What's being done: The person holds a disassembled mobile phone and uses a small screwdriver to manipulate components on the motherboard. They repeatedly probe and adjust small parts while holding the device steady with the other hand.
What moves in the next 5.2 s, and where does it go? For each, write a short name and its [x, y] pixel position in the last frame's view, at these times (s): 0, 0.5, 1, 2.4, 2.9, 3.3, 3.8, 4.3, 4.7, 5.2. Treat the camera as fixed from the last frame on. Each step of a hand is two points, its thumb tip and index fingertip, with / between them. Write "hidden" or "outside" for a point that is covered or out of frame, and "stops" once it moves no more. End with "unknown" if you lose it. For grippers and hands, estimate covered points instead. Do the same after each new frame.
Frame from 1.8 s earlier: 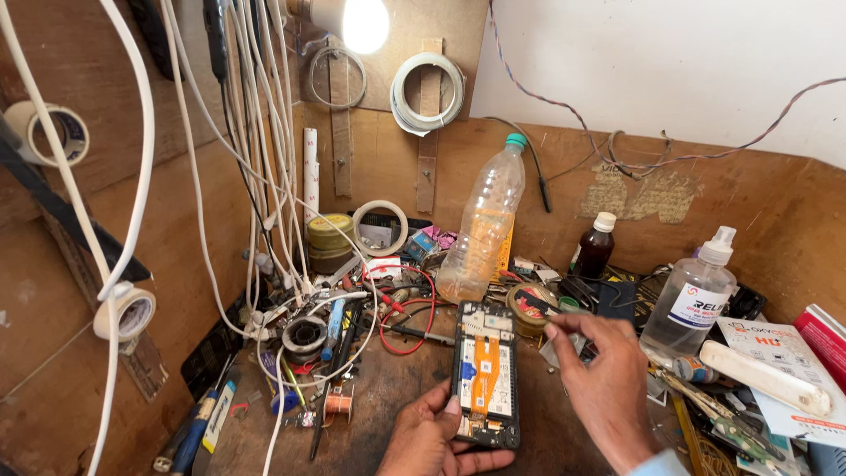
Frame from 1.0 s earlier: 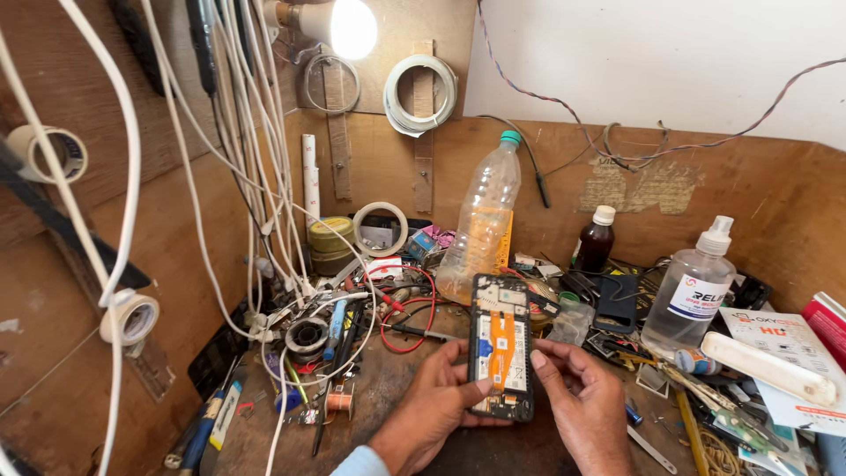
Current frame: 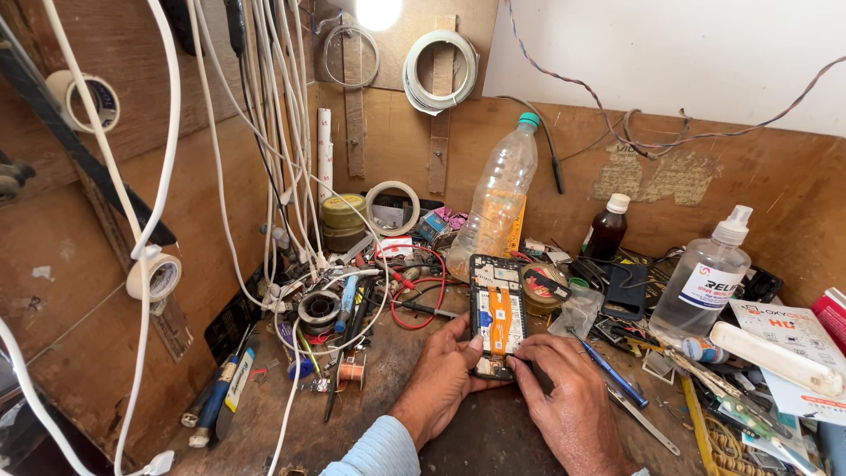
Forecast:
right hand: [515, 366]/[522, 355] [514, 369]/[520, 358] [513, 370]/[521, 361] [512, 372]/[514, 359] [514, 371]/[518, 359] [521, 365]/[523, 349] [518, 364]/[520, 349] [502, 369]/[506, 357] stops

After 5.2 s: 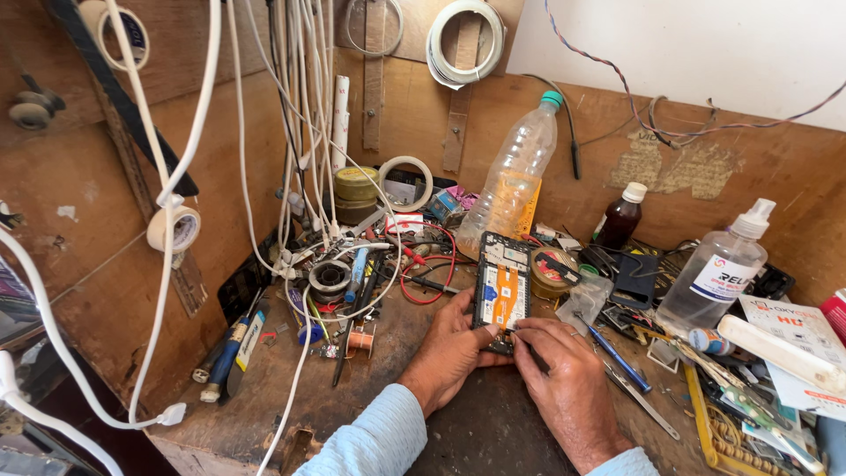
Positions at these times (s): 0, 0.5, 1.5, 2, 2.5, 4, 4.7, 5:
metal tweezers: [644, 403] [644, 403] [639, 371] [559, 365] [551, 365] [549, 365] [582, 350] [583, 355]
right hand: [517, 348]/[520, 333] [527, 336]/[531, 327] [624, 359]/[629, 353] [538, 362]/[544, 358] [531, 366]/[544, 360] [531, 364]/[549, 363] [573, 347]/[584, 351] [572, 355]/[586, 361]

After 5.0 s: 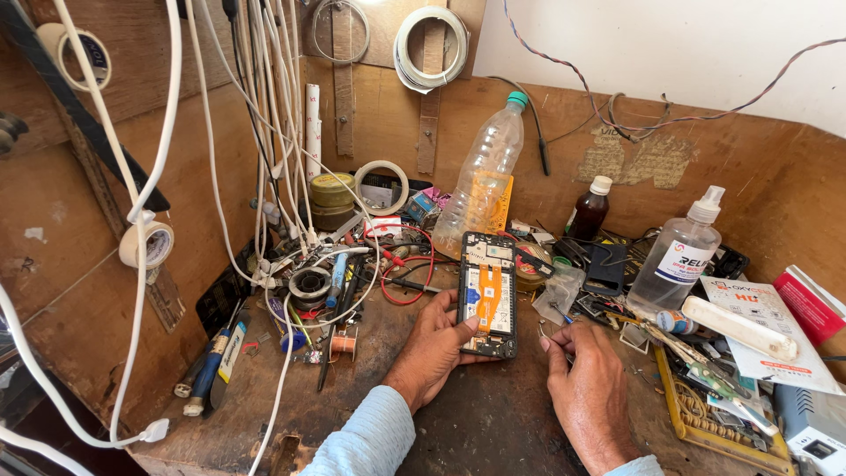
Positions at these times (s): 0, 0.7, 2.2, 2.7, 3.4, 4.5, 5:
metal tweezers: [555, 342] [516, 358] [522, 345] [559, 333] [589, 328] [584, 327] [594, 326]
right hand: [546, 343]/[559, 348] [513, 358]/[515, 351] [519, 348]/[526, 343] [552, 328]/[560, 330] [577, 320]/[579, 332] [578, 329]/[581, 313] [595, 328]/[596, 317]

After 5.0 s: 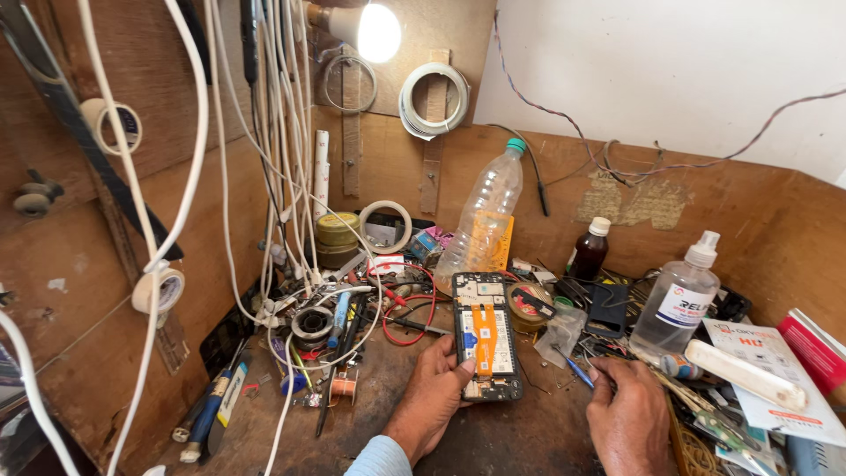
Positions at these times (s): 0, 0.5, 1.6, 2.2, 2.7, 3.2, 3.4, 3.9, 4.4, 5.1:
metal tweezers: [595, 373] [597, 381] hidden hidden [633, 387] [621, 393] [615, 395] [598, 404] stops
right hand: [596, 373]/[597, 362] [589, 383]/[594, 371] [532, 394]/[548, 381] [551, 387]/[560, 387] [637, 360]/[652, 368] [592, 362]/[606, 367] [583, 364]/[590, 361] [505, 387]/[516, 376] [503, 379]/[499, 372] [594, 395]/[609, 400]

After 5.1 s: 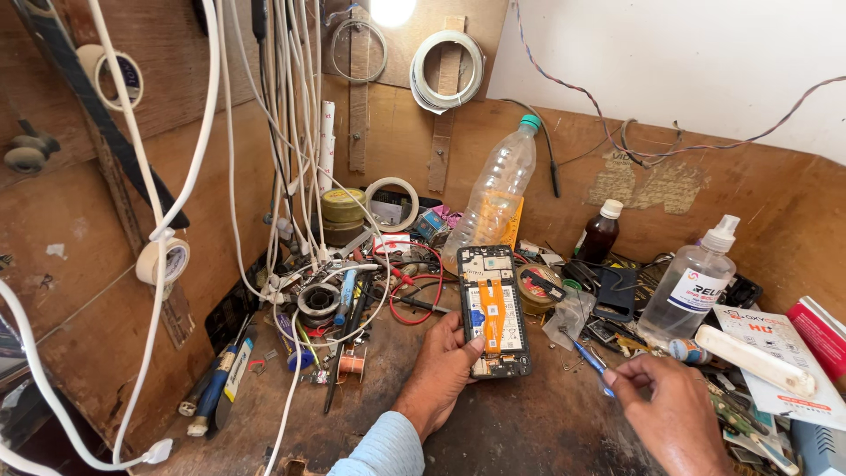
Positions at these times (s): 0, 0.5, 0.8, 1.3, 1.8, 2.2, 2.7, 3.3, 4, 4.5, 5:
small blue screwdriver: [595, 364] [607, 362] [609, 363] [631, 356] [621, 312] [605, 301] [613, 298] [615, 299] [649, 284] [590, 282] [561, 312]
right hand: [606, 377]/[621, 383] [607, 379]/[629, 386] [615, 386]/[637, 391] [642, 358]/[655, 354] [619, 314]/[633, 314] [596, 310]/[609, 307] [597, 304]/[590, 315] [597, 312]/[603, 308] [632, 284]/[620, 292] [575, 302]/[608, 258] [532, 324]/[567, 277]

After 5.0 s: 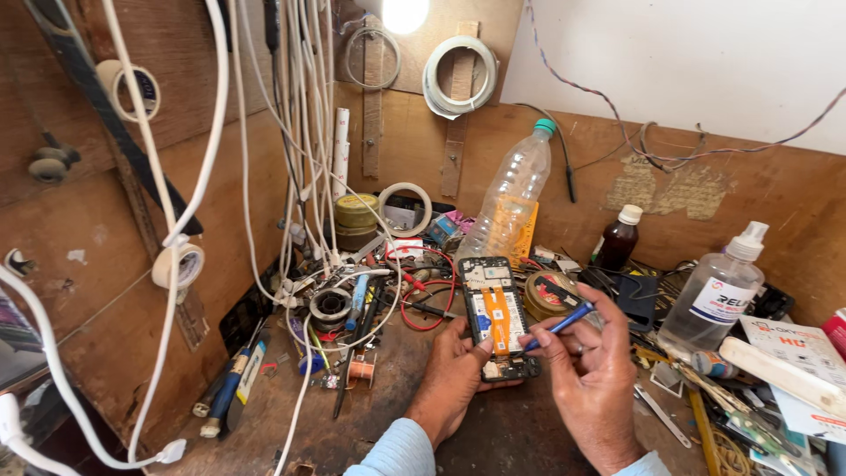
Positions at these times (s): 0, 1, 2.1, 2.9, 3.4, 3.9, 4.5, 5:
disassembled mobile phone: [497, 320] [496, 323] [475, 290] [492, 293] [504, 300] [585, 285] [646, 285] [683, 287]
small blue screwdriver: [558, 327] [543, 341] [552, 316] [556, 316] [548, 330] [621, 323] [670, 329] [700, 336]
clear plastic bottle with green cap: [510, 202] [510, 202] [510, 202] [510, 202] [510, 202] [510, 202] [499, 154] [588, 144]
left hand: [490, 338]/[494, 320] [491, 341]/[494, 324] [464, 304]/[464, 290] [486, 311]/[476, 289] [489, 310]/[493, 292] [501, 225]/[477, 216] [537, 218]/[488, 174] [631, 198]/[576, 172]
right hand: [542, 334]/[579, 285] [528, 353]/[558, 304] [537, 320]/[580, 281] [546, 320]/[593, 284] [524, 320]/[520, 319] [598, 306]/[589, 313] [647, 302]/[645, 304] [681, 306]/[673, 303]

